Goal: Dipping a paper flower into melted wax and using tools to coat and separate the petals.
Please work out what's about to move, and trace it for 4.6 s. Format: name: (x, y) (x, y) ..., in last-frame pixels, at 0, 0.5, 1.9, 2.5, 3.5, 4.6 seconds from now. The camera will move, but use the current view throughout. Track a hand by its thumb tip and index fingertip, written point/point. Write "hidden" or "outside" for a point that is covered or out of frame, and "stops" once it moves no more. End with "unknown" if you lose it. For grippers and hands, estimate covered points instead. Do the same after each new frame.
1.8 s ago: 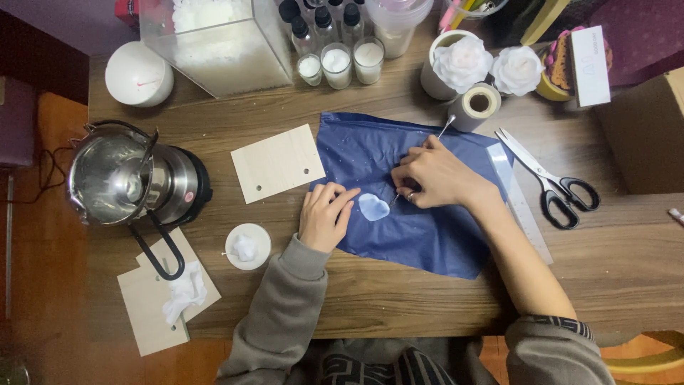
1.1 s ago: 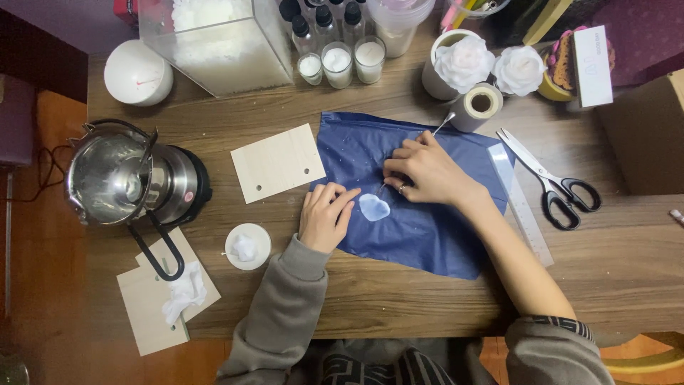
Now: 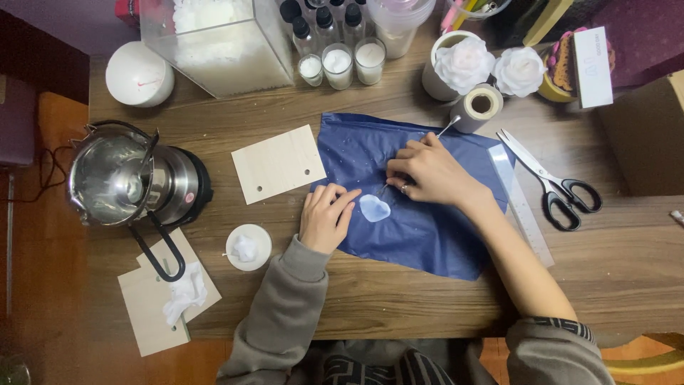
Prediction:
thin metal sculpting tool: (419, 155) (416, 157) (423, 167) (439, 172) (431, 236) (430, 240)
right hand: (391, 184)/(398, 180) (390, 188)/(396, 184) (394, 202)/(406, 199) (421, 199)/(421, 195) (413, 237)/(407, 232) (416, 248)/(403, 235)

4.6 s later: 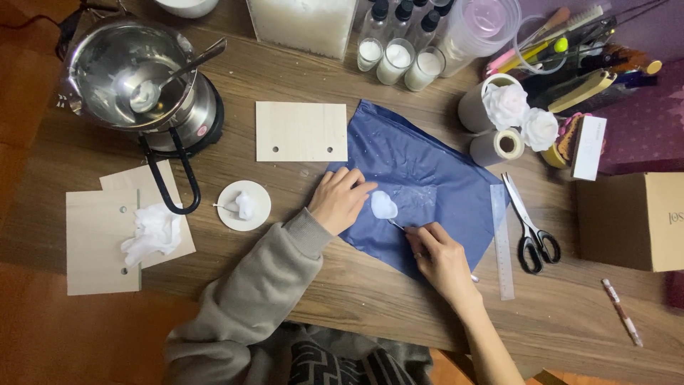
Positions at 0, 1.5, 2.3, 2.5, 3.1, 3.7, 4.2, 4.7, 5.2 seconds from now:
thin metal sculpting tool: (432, 250) (414, 254) (406, 257) (403, 259) (401, 264) (396, 260) (401, 260) (431, 184) (426, 159)
left hand: (367, 195)/(374, 188) (367, 194)/(374, 188) (368, 194)/(374, 188) (368, 194)/(374, 188) (365, 194)/(375, 187) (366, 194)/(376, 187) (364, 194)/(375, 184) (364, 199)/(365, 192) (364, 200)/(363, 198)
right hand: (414, 255)/(409, 238) (398, 238)/(397, 235) (395, 257)/(395, 241) (391, 246)/(390, 239) (389, 242)/(392, 241) (381, 233)/(387, 232) (385, 247)/(386, 233) (425, 190)/(420, 186) (410, 178)/(409, 180)

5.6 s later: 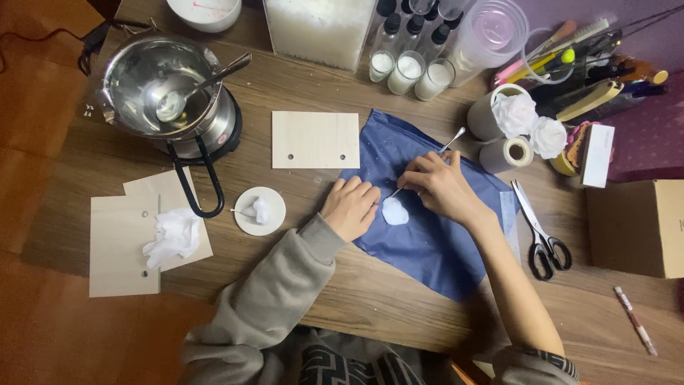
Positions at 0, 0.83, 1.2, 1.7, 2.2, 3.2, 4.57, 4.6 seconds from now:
right hand: (418, 192)/(407, 188) (407, 189)/(399, 190) (406, 190)/(395, 190) (409, 189)/(403, 188) (413, 191)/(407, 191) (410, 197)/(409, 196) (417, 201)/(416, 204) (417, 202)/(416, 204)

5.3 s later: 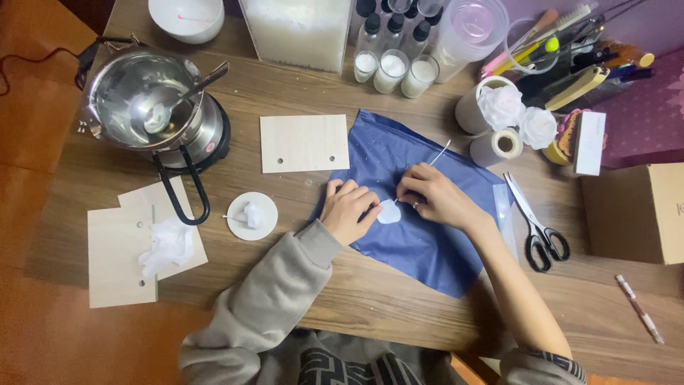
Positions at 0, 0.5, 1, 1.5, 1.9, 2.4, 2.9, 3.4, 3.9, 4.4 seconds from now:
thin metal sculpting tool: (422, 172) (427, 183) (424, 183) (420, 184) (414, 188) stops
flat white wax petal: (389, 212) (393, 215) (390, 218) (384, 209) (380, 201) (374, 192) (396, 160) (396, 164) (394, 165) (471, 145)
small white wax flower: (251, 215) (251, 215) (251, 215) (251, 215) (251, 215) (251, 215) (251, 215) (260, 212) (273, 210) (438, 186)
left hand: (378, 207)/(373, 210) (380, 207)/(375, 211) (380, 209)/(376, 212) (374, 201)/(373, 204) (374, 197)/(375, 198) (359, 181)/(365, 182) (290, 241)/(298, 234) (249, 226)/(246, 209) (266, 220)/(268, 208) (453, 186)/(444, 173)
right hand: (400, 201)/(403, 198) (411, 210)/(412, 206) (404, 210)/(409, 205) (402, 209)/(407, 204) (398, 184)/(392, 180) (375, 183)/(377, 185) (407, 151)/(405, 155) (403, 155)/(400, 154) (404, 158)/(402, 156) (493, 147)/(491, 144)

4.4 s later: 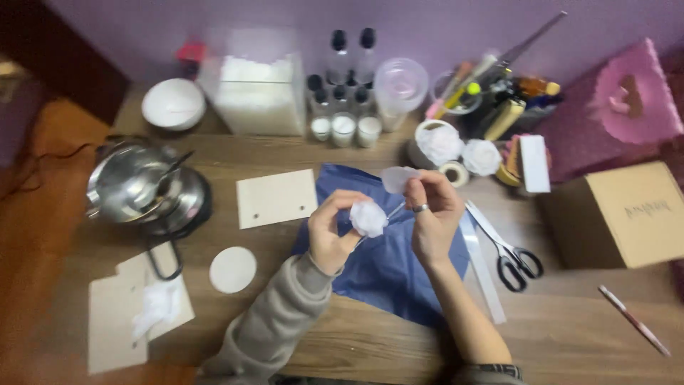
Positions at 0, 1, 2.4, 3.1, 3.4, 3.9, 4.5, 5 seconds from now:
flat white wax petal: (399, 180) (371, 205) (361, 209) (358, 218) (361, 215) (361, 217) (370, 224) (373, 222)
small white wax flower: (368, 218) (366, 226) (362, 229) (362, 236) (360, 234) (360, 233) (372, 242) (371, 240)
left hand: (375, 216)/(367, 207) (372, 221)/(363, 210) (367, 222)/(346, 201) (369, 224)/(357, 215) (368, 228)/(363, 210) (370, 230)/(366, 212) (374, 241)/(374, 225) (372, 240)/(375, 219)
right hand: (411, 179)/(411, 177) (385, 206)/(384, 203) (378, 210)/(366, 210) (376, 217)/(364, 219) (381, 217)/(368, 215) (384, 216)/(371, 213) (385, 223)/(382, 223) (384, 230)/(384, 223)

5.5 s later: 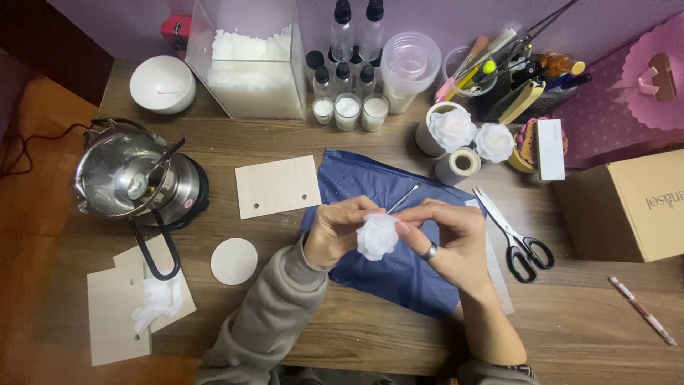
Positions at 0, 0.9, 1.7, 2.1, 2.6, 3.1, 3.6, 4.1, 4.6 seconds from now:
small white wax flower: (377, 236) (381, 243) (375, 245) (378, 251) (379, 252) (382, 259) (387, 249) (387, 245) (378, 239)
left hand: (378, 235)/(384, 211) (376, 242)/(386, 223) (366, 246)/(376, 220) (373, 254)/(386, 235) (374, 254)/(388, 234) (374, 257)/(388, 240) (379, 247)/(392, 228) (380, 242)/(393, 224) (357, 247)/(381, 215)
right hand: (393, 226)/(394, 222) (399, 234)/(400, 228) (403, 247)/(398, 257) (408, 250)/(401, 256) (405, 258)/(401, 263) (423, 250)/(423, 238) (409, 238)/(406, 237) (409, 232)/(403, 233) (411, 230)/(409, 215)

